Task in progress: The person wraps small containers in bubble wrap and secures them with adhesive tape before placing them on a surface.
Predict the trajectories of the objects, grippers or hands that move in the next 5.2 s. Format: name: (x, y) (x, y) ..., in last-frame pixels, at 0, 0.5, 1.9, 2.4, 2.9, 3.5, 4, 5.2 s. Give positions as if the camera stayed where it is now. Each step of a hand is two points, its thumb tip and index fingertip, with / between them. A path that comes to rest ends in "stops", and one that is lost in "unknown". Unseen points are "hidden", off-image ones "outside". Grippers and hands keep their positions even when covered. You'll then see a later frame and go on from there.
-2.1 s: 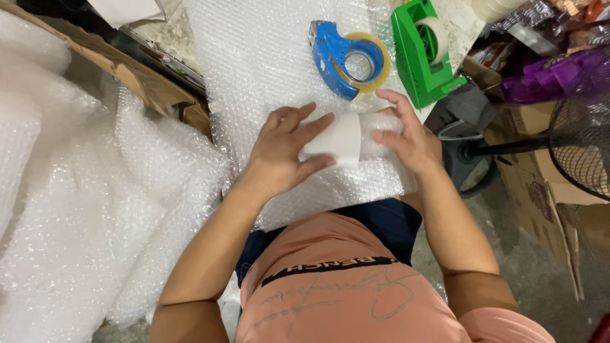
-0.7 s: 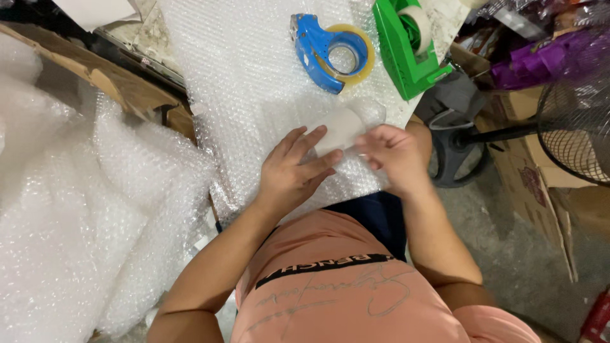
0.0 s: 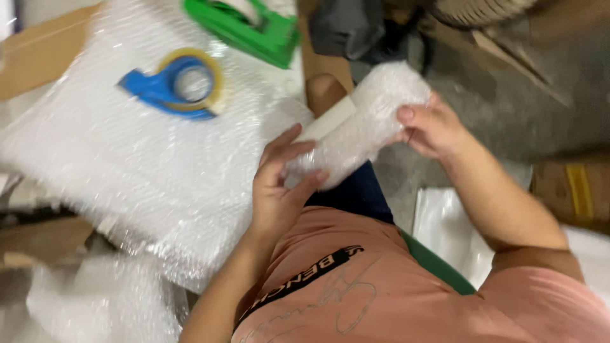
bubble-wrapped package with white label: (355, 126) (427, 141) hidden hidden hidden hidden hidden hidden
blue packing tape dispenser: (176, 85) (176, 85) outside outside stops
bubble wrap sheet: (152, 148) (152, 148) (197, 134) (171, 151) (180, 144) (184, 156) (199, 138) (182, 131)
left hand: (325, 174)/(313, 146) (378, 189)/(379, 163) (147, 187)/(97, 188) (151, 182)/(125, 171) (239, 242)/(234, 239) (229, 226)/(225, 223) (113, 86)/(122, 77) (192, 110)/(190, 98)
right hand: (406, 113)/(386, 82) (444, 134)/(463, 134) (326, 14)/outside (176, 183)/(171, 164) (250, 143)/(243, 130) (243, 131)/(239, 121) (244, 226)/(245, 219) (218, 120)/(211, 119)

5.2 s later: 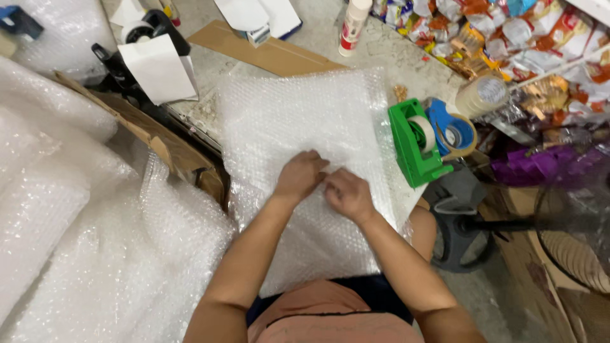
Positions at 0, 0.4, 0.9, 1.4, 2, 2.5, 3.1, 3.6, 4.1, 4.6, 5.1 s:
bubble wrap sheet: (310, 176) (327, 192) hidden hidden (310, 181) (314, 178) stops
pair of small bottles bound with red tape: (353, 27) (353, 27) (353, 27) (353, 27) (353, 27) (353, 27) (374, 66) (358, 207) (364, 205) (313, 202) (313, 202)
long white paper slip: hidden hidden hidden hidden hidden outside (371, 2) (413, 196) (397, 260) (449, 192) (533, 174)
short white paper slip: hidden hidden hidden hidden hidden hidden hidden hidden hidden (395, 236) (359, 235)
left hand: (315, 163)/(320, 154) (320, 104)/(321, 98) unknown
right hand: (335, 182)/(331, 179) (333, 189)/(328, 160) (336, 168)/(332, 158) (360, 159)/(350, 149) (369, 192)/(375, 167) (358, 61)/(371, 56) (372, 64)/(393, 50) (429, 178)/(429, 150) (406, 229)/(395, 214) (490, 178)/(492, 171) (578, 160)/(563, 152)

